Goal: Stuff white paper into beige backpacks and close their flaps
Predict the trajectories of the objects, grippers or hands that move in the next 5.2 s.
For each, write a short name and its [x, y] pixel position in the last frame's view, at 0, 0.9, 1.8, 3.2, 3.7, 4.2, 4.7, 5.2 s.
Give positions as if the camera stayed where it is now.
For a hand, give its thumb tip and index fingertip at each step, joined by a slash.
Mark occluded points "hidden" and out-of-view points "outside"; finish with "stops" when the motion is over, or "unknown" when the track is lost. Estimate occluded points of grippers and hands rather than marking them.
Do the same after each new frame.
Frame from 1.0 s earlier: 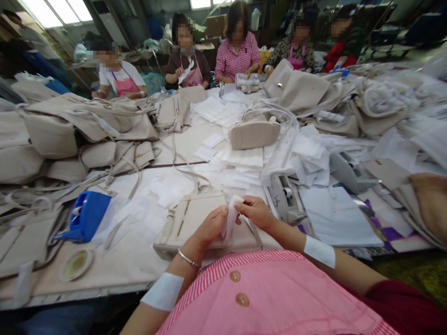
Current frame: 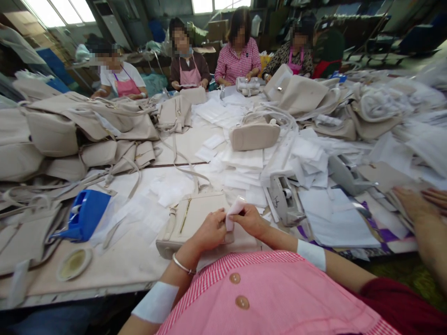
left hand: [228, 226]/[236, 224] [230, 220]/[230, 224] [231, 223]/[232, 227] [228, 221]/[229, 226] [228, 221]/[231, 223] [226, 221]/[231, 224] [227, 215]/[227, 225] [226, 216]/[225, 226]
right hand: [230, 218]/[232, 218] [304, 210]/[302, 214] [253, 226]/[257, 235] [233, 222]/[234, 228] [232, 219]/[231, 225] [230, 218]/[229, 222] [231, 220]/[230, 226] [231, 221]/[231, 227]

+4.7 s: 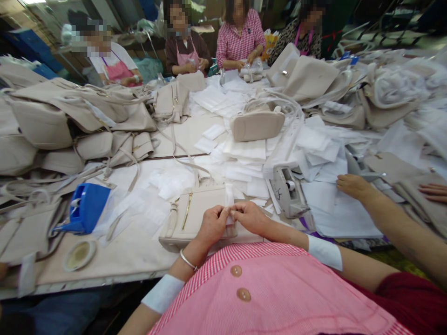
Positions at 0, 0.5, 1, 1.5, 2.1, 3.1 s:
beige bag with gold zipper: [198, 214] [198, 214] [198, 214] [198, 214] [198, 214] [218, 217]
white paper wrap: [230, 200] [229, 200] [229, 204] [230, 205] [230, 207] [241, 208]
left hand: [229, 209]/[229, 218] [227, 209]/[227, 220] [226, 211]/[226, 221] [225, 210]/[225, 221] [228, 214]/[226, 224] [189, 218]/[194, 207]
right hand: [232, 214]/[231, 220] [233, 215]/[233, 221] [235, 215]/[234, 219] [236, 219]/[234, 223] [229, 222]/[236, 226] [247, 217]/[248, 213]

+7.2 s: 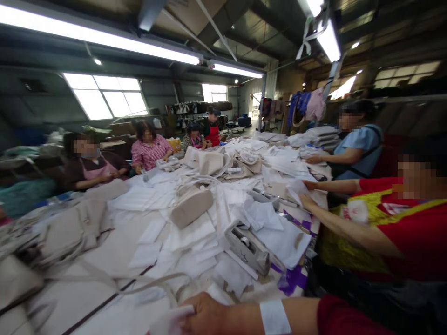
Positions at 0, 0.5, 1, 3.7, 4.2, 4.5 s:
white paper wrap: [171, 320] outside outside outside outside outside

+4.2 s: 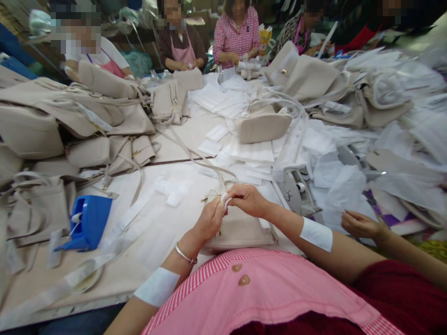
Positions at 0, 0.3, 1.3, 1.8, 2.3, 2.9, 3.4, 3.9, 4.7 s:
white paper wrap: [225, 200] [227, 202] [238, 211] [235, 208] [231, 208] [237, 211] [239, 209] [230, 210] [223, 212]
left hand: [224, 202]/[229, 210] [231, 208]/[231, 204] [244, 213]/[236, 220] [241, 211]/[234, 217] [235, 211]/[230, 218] [234, 217]/[232, 220] [234, 215]/[231, 218] [233, 208]/[238, 214] [220, 210]/[230, 220]

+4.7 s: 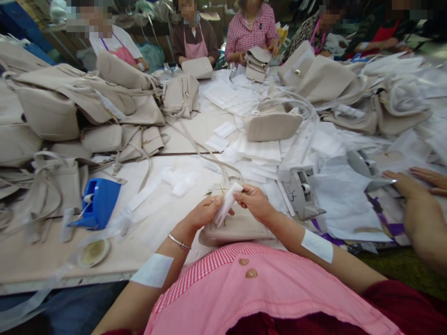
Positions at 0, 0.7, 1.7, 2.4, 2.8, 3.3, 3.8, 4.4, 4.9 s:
left hand: [226, 200]/[233, 211] [221, 216]/[225, 223] [225, 212]/[224, 214] [225, 215]/[224, 220] [224, 217]/[223, 221] [221, 217]/[219, 207] [220, 215]/[221, 219] [218, 216]/[224, 222] [215, 208]/[219, 228]
right hand: [234, 194]/[235, 197] [223, 210]/[225, 212] unknown

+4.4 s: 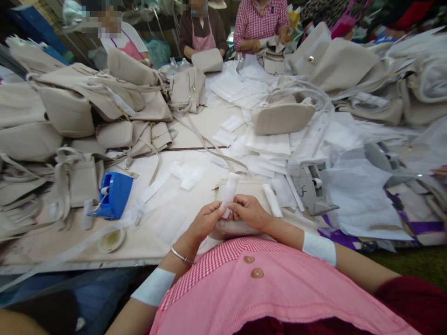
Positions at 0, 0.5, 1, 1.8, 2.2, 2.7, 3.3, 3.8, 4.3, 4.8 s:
beige bag with gold zipper: [244, 212] [244, 212] [244, 207] [242, 204] [241, 202] [240, 201] [240, 201] [236, 200] [237, 202] [241, 196]
white paper wrap: [229, 195] [228, 194] [219, 197] [218, 187] [218, 187] [218, 187] [218, 187] [218, 187] [219, 183] [220, 182]
thin white paper strip: hidden hidden hidden hidden hidden hidden hidden hidden [264, 142] [257, 133]
left hand: [226, 208]/[231, 213] [222, 200]/[227, 219] [221, 203]/[216, 200] [223, 147]/[223, 149] [215, 142]/[219, 142] [212, 137]/[213, 138] [181, 150]/[173, 151] [202, 179]/[199, 183] [225, 180]/[218, 180] [223, 181]/[225, 184]
right hand: [228, 206]/[234, 212] [228, 208]/[231, 215] [265, 191]/[268, 181] [252, 180]/[248, 178] [250, 180]/[246, 179] [252, 179]/[248, 178] [294, 179]/[289, 174] [292, 178]/[289, 173] [273, 147]/[271, 144] [269, 143]/[264, 144]

